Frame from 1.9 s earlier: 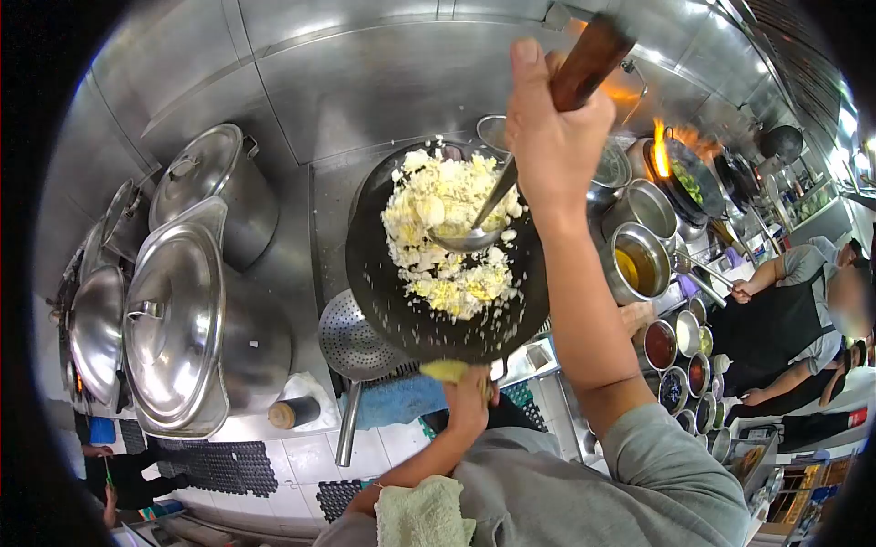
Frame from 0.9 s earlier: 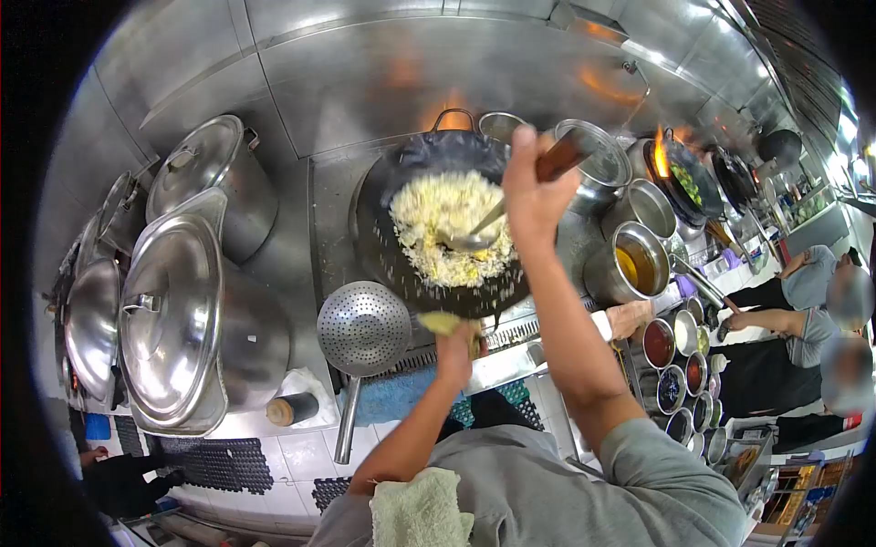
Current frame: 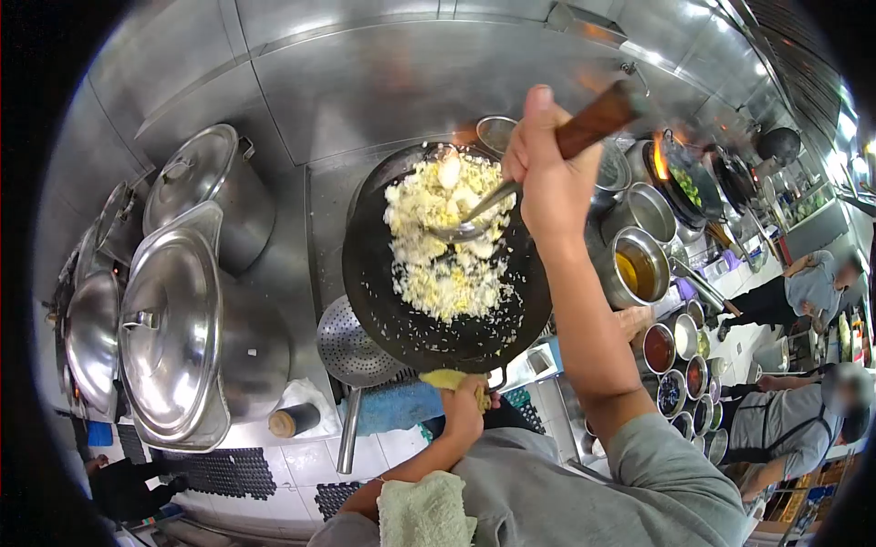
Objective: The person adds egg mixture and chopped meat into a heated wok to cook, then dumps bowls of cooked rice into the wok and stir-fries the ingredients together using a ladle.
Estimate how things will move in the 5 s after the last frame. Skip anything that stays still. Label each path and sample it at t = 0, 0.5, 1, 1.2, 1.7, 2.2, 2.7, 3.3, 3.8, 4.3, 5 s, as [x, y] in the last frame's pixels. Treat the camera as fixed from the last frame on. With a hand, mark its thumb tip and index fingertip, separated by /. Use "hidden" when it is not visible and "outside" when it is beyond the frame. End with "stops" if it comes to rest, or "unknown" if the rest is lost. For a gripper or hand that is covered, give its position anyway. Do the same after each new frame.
black wok: [446, 263] [437, 232] [443, 233] [444, 249] [437, 228] [446, 213] [444, 211] [444, 213] [455, 210] [457, 208] [450, 214]
metal ladle with wooden handle: [504, 191] [487, 247] [468, 249] [490, 224] [479, 248] [516, 103] [460, 173] [506, 168] [565, 154] [509, 184] [480, 187]
yellow cloth: [446, 379] [431, 325] [430, 332] [437, 357] [427, 308] [431, 294] [432, 294] [432, 295] [434, 295] stops
left hand: [475, 365]/[475, 360] [467, 336]/[469, 337] [464, 340]/[466, 345] [469, 351]/[470, 352] [455, 316]/[461, 320] [457, 291]/[461, 296] [458, 293]/[461, 296] [456, 291]/[460, 295] [457, 292]/[460, 294] [458, 290]/[459, 295] [466, 314]/[466, 315]
right hand: [528, 107]/[521, 161] [494, 194]/[493, 231] [480, 215]/[479, 242] [526, 174]/[520, 228] [495, 194]/[498, 229] outside/[557, 24] [467, 92]/[474, 130] [505, 96]/[509, 131] [572, 96]/[576, 129] [511, 119]/[518, 147] [474, 123]/[489, 156]

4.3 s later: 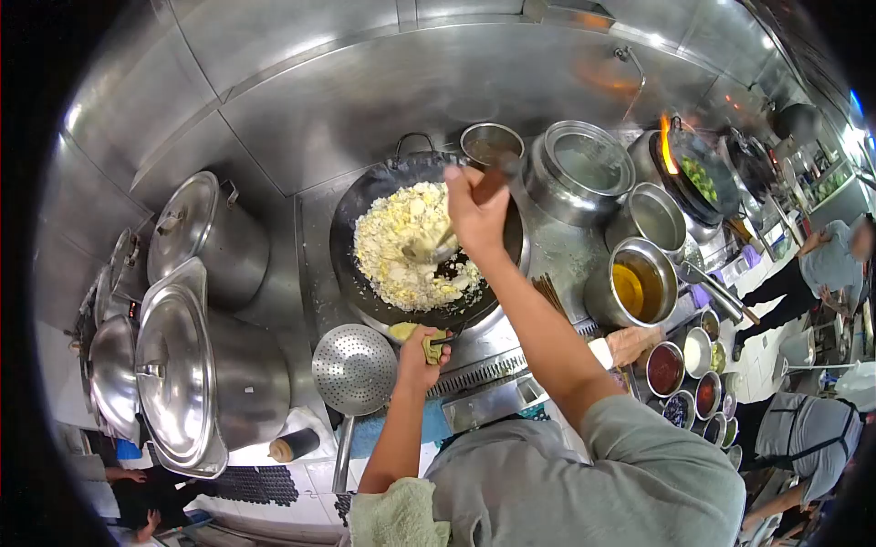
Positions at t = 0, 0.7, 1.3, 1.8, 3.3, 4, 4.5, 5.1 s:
black wok: [426, 242] [418, 249] [421, 303] [421, 270] [407, 266] [423, 275] [415, 251] [418, 251]
metal ladle with wooden handle: [452, 230] [414, 240] [384, 302] [374, 213] [372, 305] [358, 235] [400, 219] [373, 245]
yellow cloth: [408, 332] [412, 337] [422, 418] [416, 363] [408, 349] [421, 377] [413, 332] [411, 332]
left hand: [431, 328]/[434, 332] [440, 351]/[442, 351] [448, 407]/[451, 403] [446, 366]/[444, 362] [440, 353]/[443, 356] [450, 376]/[450, 370] [437, 325]/[441, 329] [436, 326]/[441, 330]
right hand: [448, 152]/[460, 184] [398, 170]/[423, 202] [356, 141]/[411, 221] outside/[377, 10] [404, 119]/[391, 196] unknown

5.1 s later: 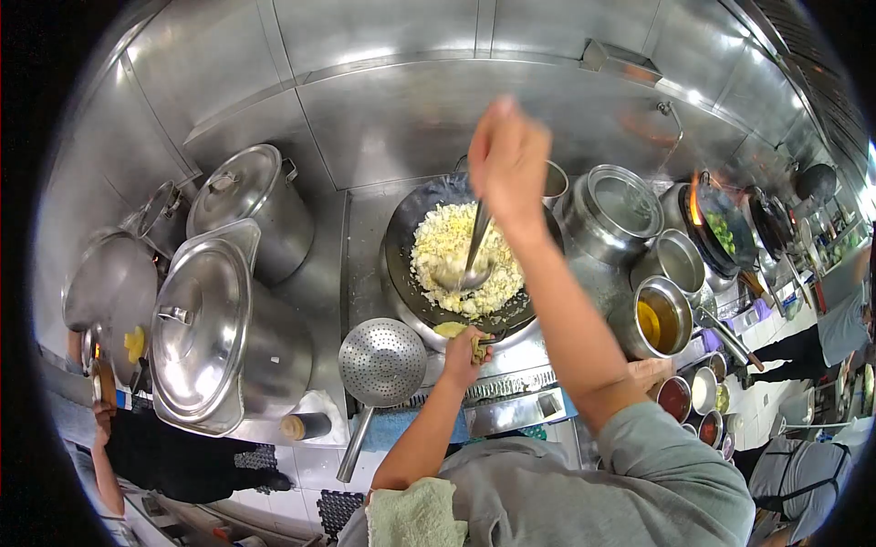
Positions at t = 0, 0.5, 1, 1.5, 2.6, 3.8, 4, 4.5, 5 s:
black wok: [472, 257] [466, 264] [471, 296] [473, 299] [475, 256] [472, 285] [468, 279] [472, 298] [478, 278]
metal ladle with wooden handle: [480, 223] [485, 237] [506, 230] [528, 247] [536, 189] [519, 239] [495, 259] [516, 248] [551, 194]
yellow cloth: [453, 331] [453, 345] [457, 403] [455, 404] [455, 331] [455, 370] [454, 372] [453, 404] [459, 377]
left hand: [477, 329]/[481, 333] [483, 347]/[486, 348] [486, 396]/[489, 396] [484, 398]/[487, 396] [478, 329]/[482, 333] [486, 363]/[488, 367] [478, 377]/[485, 378] [482, 398]/[486, 395] [483, 377]/[482, 374]
right hand: [498, 110]/[487, 162] [487, 135]/[506, 176] [525, 98]/[539, 151] [559, 82]/[576, 163] [543, 72]/[560, 127] [524, 79]/[543, 142] [515, 151]/[528, 193] [548, 125]/[556, 176] [603, 15]/[616, 83]

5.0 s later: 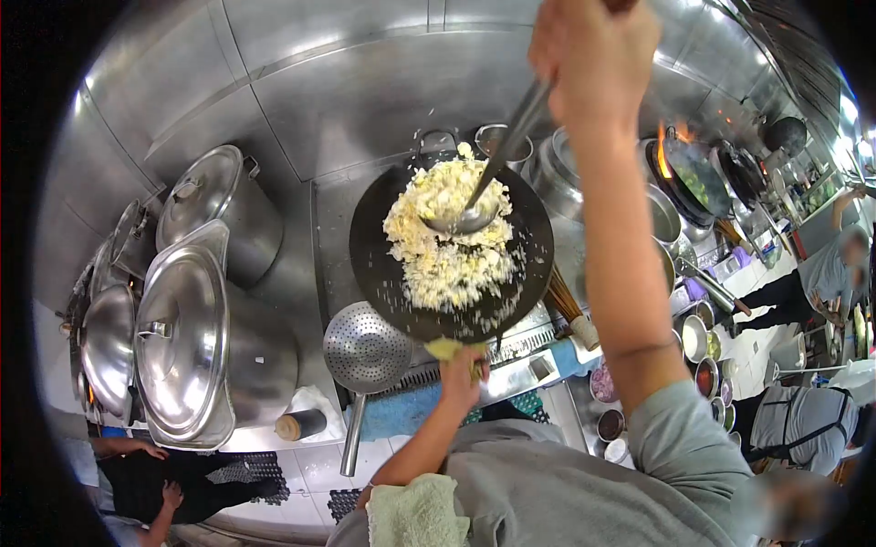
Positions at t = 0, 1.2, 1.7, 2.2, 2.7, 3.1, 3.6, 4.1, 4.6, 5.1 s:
black wok: [452, 246] [481, 192] [469, 207] [444, 265] [413, 267] [403, 258] [401, 259] [392, 295] [384, 281] [399, 266]
metal ladle with wooden handle: [517, 129] [520, 172] [500, 182] [487, 172] [477, 219] [461, 239] [444, 255] [441, 222] [448, 278] [489, 264]
yellow cloth: [446, 350] [440, 304] [442, 311] [448, 375] [434, 348] [429, 330] [431, 334] [438, 389] [429, 346] [431, 330]
left hand: [470, 346]/[469, 344] [463, 304]/[466, 305] [468, 310]/[469, 308] [473, 365]/[475, 363] [460, 341]/[464, 342] [460, 331]/[465, 335] [460, 345]/[469, 343] [466, 377]/[472, 377] [462, 346]/[469, 348] [457, 341]/[462, 341]
right hand: outside/[572, 17] [517, 79]/[536, 116] [501, 102]/[517, 138] [505, 50]/[515, 99] [503, 92]/[509, 151] [476, 146]/[486, 197] [456, 175]/[474, 220] [464, 131]/[479, 195] [479, 208]/[479, 236] [463, 238]/[465, 261]

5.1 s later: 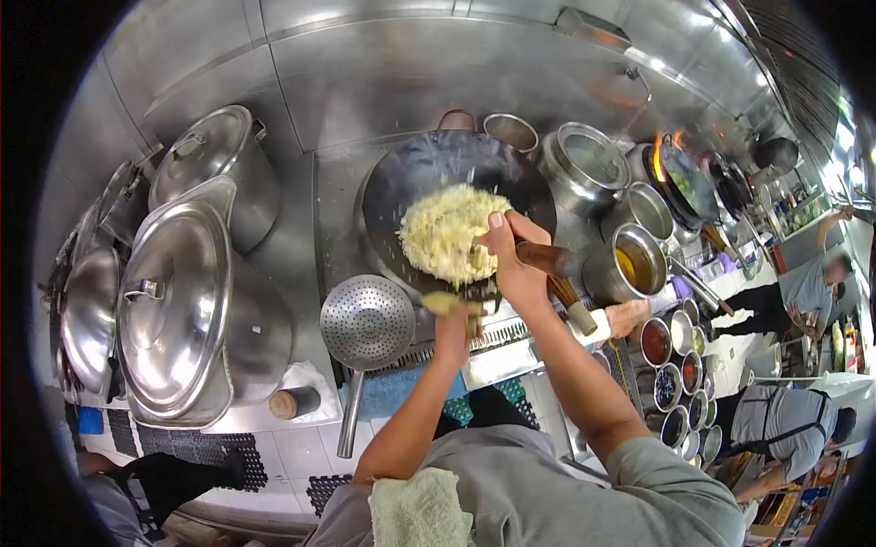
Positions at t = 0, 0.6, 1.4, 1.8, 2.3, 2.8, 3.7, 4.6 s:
black wok: [458, 219] [458, 248] [459, 241] [459, 228] [446, 212] [453, 205] stops
metal ladle with wooden handle: [537, 228] [534, 207] [554, 189] [550, 186] [504, 208] [580, 88] [496, 140] [500, 178]
yellow cloth: [442, 304] [450, 350] [449, 340] [444, 316] [440, 288] [447, 276] [417, 386] [402, 371]
left hand: [468, 316]/[472, 317] [480, 341]/[482, 339] [481, 339]/[483, 339] [473, 317]/[480, 319] [463, 294]/[469, 298] [466, 271]/[473, 279] [432, 389]/[427, 382] [417, 369]/[415, 368]
right hand: [518, 200]/[509, 226] [590, 172]/[558, 199] [622, 94]/[604, 145] [616, 78]/[607, 131] [519, 125]/[526, 163] outside [495, 52]/[505, 93] [499, 125]/[515, 160]

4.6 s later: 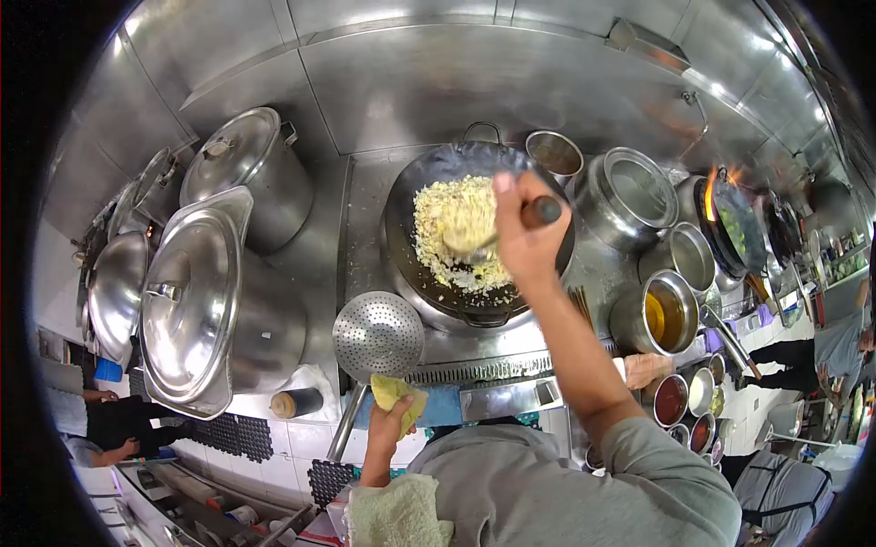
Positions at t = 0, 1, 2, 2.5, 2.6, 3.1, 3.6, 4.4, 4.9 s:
black wok: [478, 227] [478, 227] [472, 263] [473, 281] [474, 251] [479, 234] [473, 228] [475, 230] [477, 235]
metal ladle with wooden handle: [493, 239] [624, 204] [525, 225] [522, 225] [502, 264] [585, 134] [519, 178] [531, 203] [512, 219]
yellow cloth: [396, 397] [455, 387] [450, 358] [442, 394] [442, 340] [454, 315] stops
left hand: [409, 398]/[410, 395] [432, 370]/[468, 376] [482, 356]/[488, 358] [473, 392]/[477, 389] [472, 347]/[478, 351] [480, 317]/[482, 319] [478, 312]/[482, 316] [478, 312]/[482, 317] [481, 320]/[482, 320]
right hand: [497, 176]/[515, 217] [649, 142]/[649, 174] [570, 129]/[567, 178] [579, 59]/[589, 149] [542, 142]/[549, 187] unknown

